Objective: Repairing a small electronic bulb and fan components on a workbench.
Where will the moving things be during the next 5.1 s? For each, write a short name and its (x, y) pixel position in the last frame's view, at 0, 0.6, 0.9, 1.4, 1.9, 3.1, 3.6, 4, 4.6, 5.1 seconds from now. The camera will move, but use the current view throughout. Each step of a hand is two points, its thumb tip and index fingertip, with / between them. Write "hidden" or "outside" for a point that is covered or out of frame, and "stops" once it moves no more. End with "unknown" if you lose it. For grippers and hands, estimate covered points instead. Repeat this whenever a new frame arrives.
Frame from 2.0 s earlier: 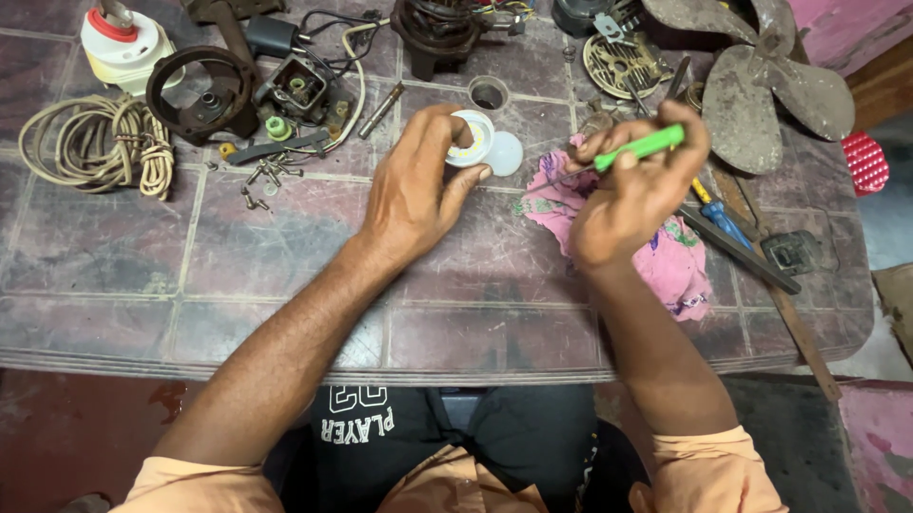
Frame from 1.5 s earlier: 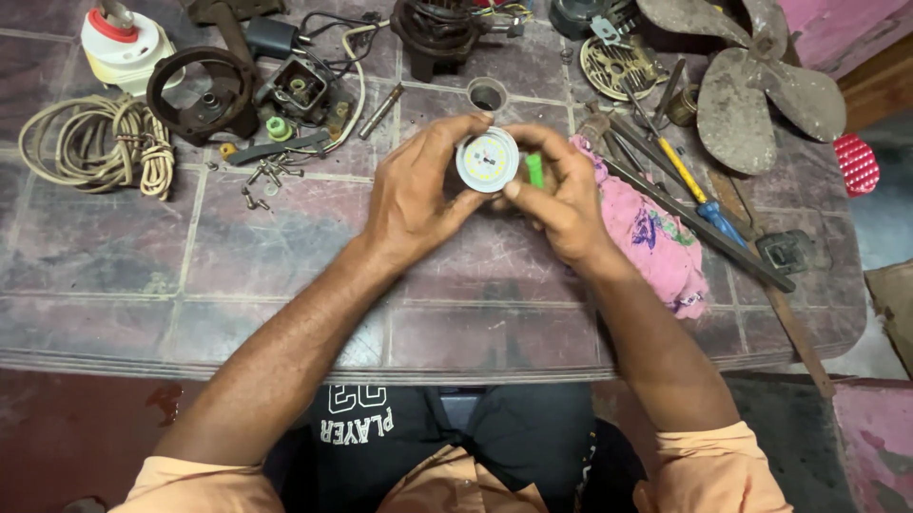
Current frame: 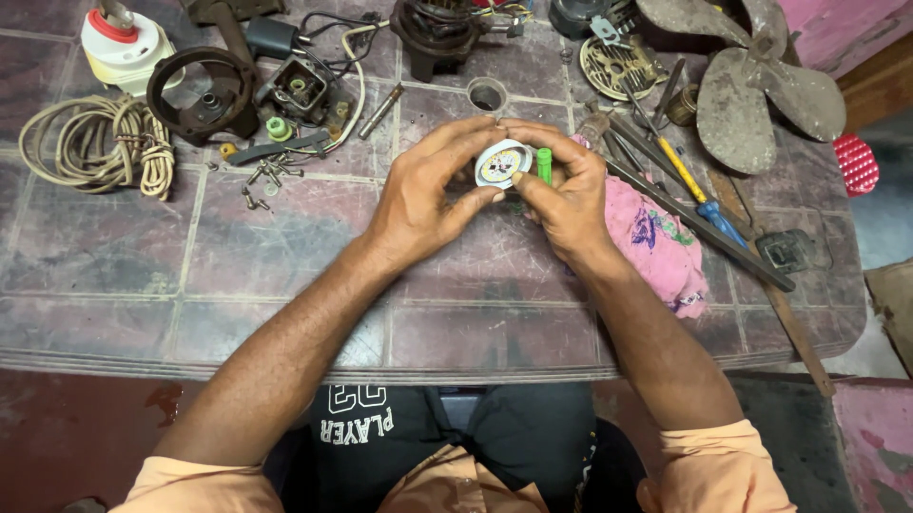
white LED bulb body: (501, 165) (500, 165) (500, 164) (494, 166) (494, 162) (477, 161) (481, 167) (485, 166) (485, 169) (487, 173)
green-handled screwdriver: (544, 174) (543, 173) (543, 173) (540, 181) (543, 182) (566, 139) (588, 124) (570, 132) (560, 137) (553, 143)
left hand: (500, 196)/(503, 127) (499, 196)/(502, 128) (494, 190)/(500, 128) (466, 180)/(496, 129) (488, 190)/(491, 126) (488, 190)/(472, 138) (491, 197)/(476, 138) (495, 197)/(479, 133) (497, 202)/(480, 137) (498, 209)/(483, 143)
right hand: (516, 178)/(510, 137) (512, 177)/(509, 139) (512, 177)/(510, 138) (510, 180)/(506, 137) (510, 176)/(509, 133) (554, 132)/(568, 117) (572, 123)/(580, 110) (537, 145)/(555, 123) (531, 151)/(545, 130) (522, 159)/(535, 140)

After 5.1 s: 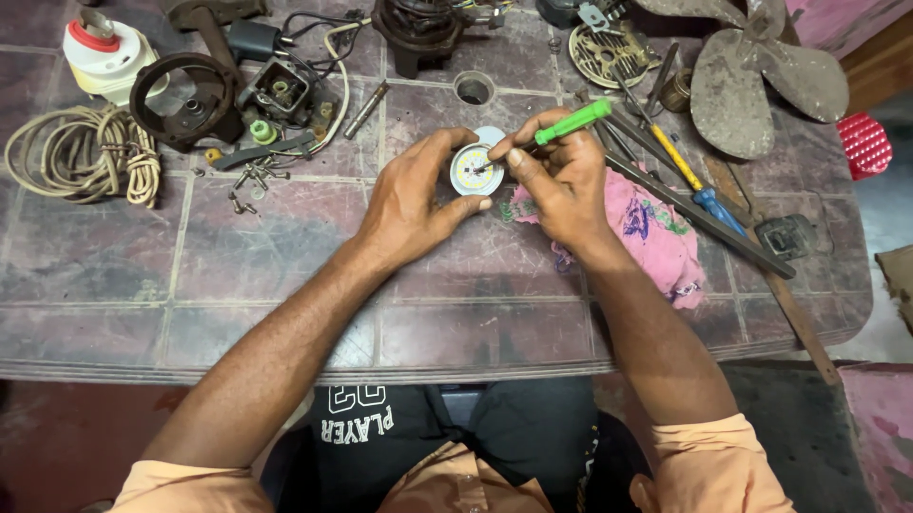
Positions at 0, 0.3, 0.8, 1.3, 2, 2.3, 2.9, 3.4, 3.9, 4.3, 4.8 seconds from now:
right hand: (511, 154)/(523, 134) (522, 145)/(538, 126) (521, 148)/(536, 132) (520, 151)/(535, 134) (518, 148)/(531, 130) (523, 147)/(536, 130) (524, 146)/(537, 131) (507, 160)/(515, 143) (527, 146)/(544, 131) (522, 149)/(535, 134) (520, 151)/(531, 135)

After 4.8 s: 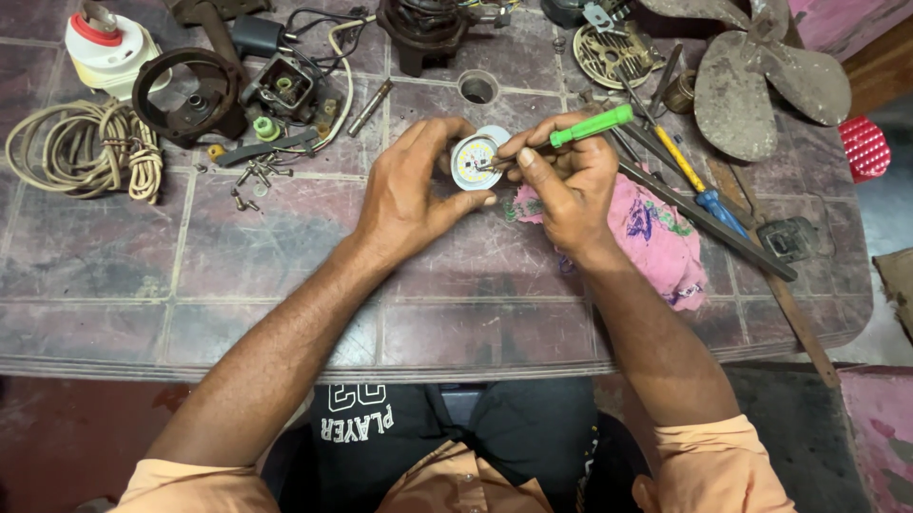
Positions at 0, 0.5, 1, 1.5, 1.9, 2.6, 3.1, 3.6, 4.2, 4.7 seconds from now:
green-handled screwdriver: (555, 138) (546, 143) (564, 138) (559, 138) (558, 138) (555, 143) (548, 157) (550, 145) (581, 144) (549, 179)
right hand: (525, 151)/(537, 136) (516, 157)/(529, 141) (534, 150)/(548, 134) (529, 149)/(542, 135) (529, 151)/(541, 135) (526, 153)/(540, 138) (515, 166)/(527, 151) (520, 151)/(529, 136) (554, 147)/(566, 133) (520, 172)/(528, 172)

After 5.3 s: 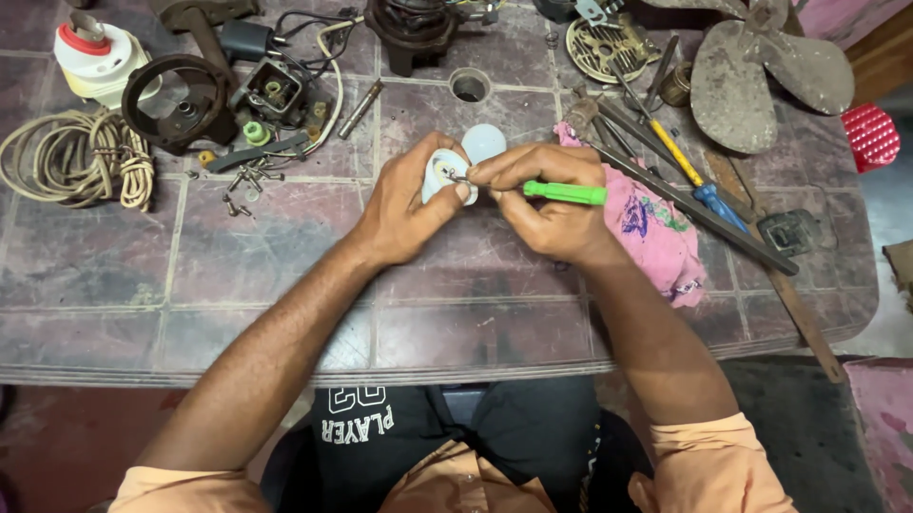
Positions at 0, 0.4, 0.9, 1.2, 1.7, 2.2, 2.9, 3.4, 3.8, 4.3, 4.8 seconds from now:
white LED bulb body: (448, 177) (444, 161) (452, 148) (453, 145) (446, 142) (443, 140) (424, 135) (419, 141) (428, 140) (437, 141) (437, 143)
green-handled screwdriver: (528, 188) (512, 194) (527, 179) (547, 157) (522, 178) (516, 179) (483, 176) (470, 185) (477, 173) (522, 173) (507, 185)
left hand: (465, 190)/(460, 159) (459, 167)/(461, 156) (473, 174)/(452, 119) (472, 173)/(453, 116) (472, 169)/(445, 112) (471, 169)/(444, 112) (440, 149)/(428, 106) (440, 149)/(421, 120) (453, 148)/(424, 107) (447, 163)/(438, 101) (449, 163)/(440, 103)
right hand: (497, 182)/(502, 184) (487, 180)/(492, 178) (504, 159)/(507, 153) (520, 152)/(521, 138) (530, 182)/(508, 165) (522, 188)/(496, 168) (477, 187)/(468, 139) (462, 194)/(457, 155) (470, 183)/(470, 139) (517, 181)/(500, 141) (506, 194)/(481, 166)

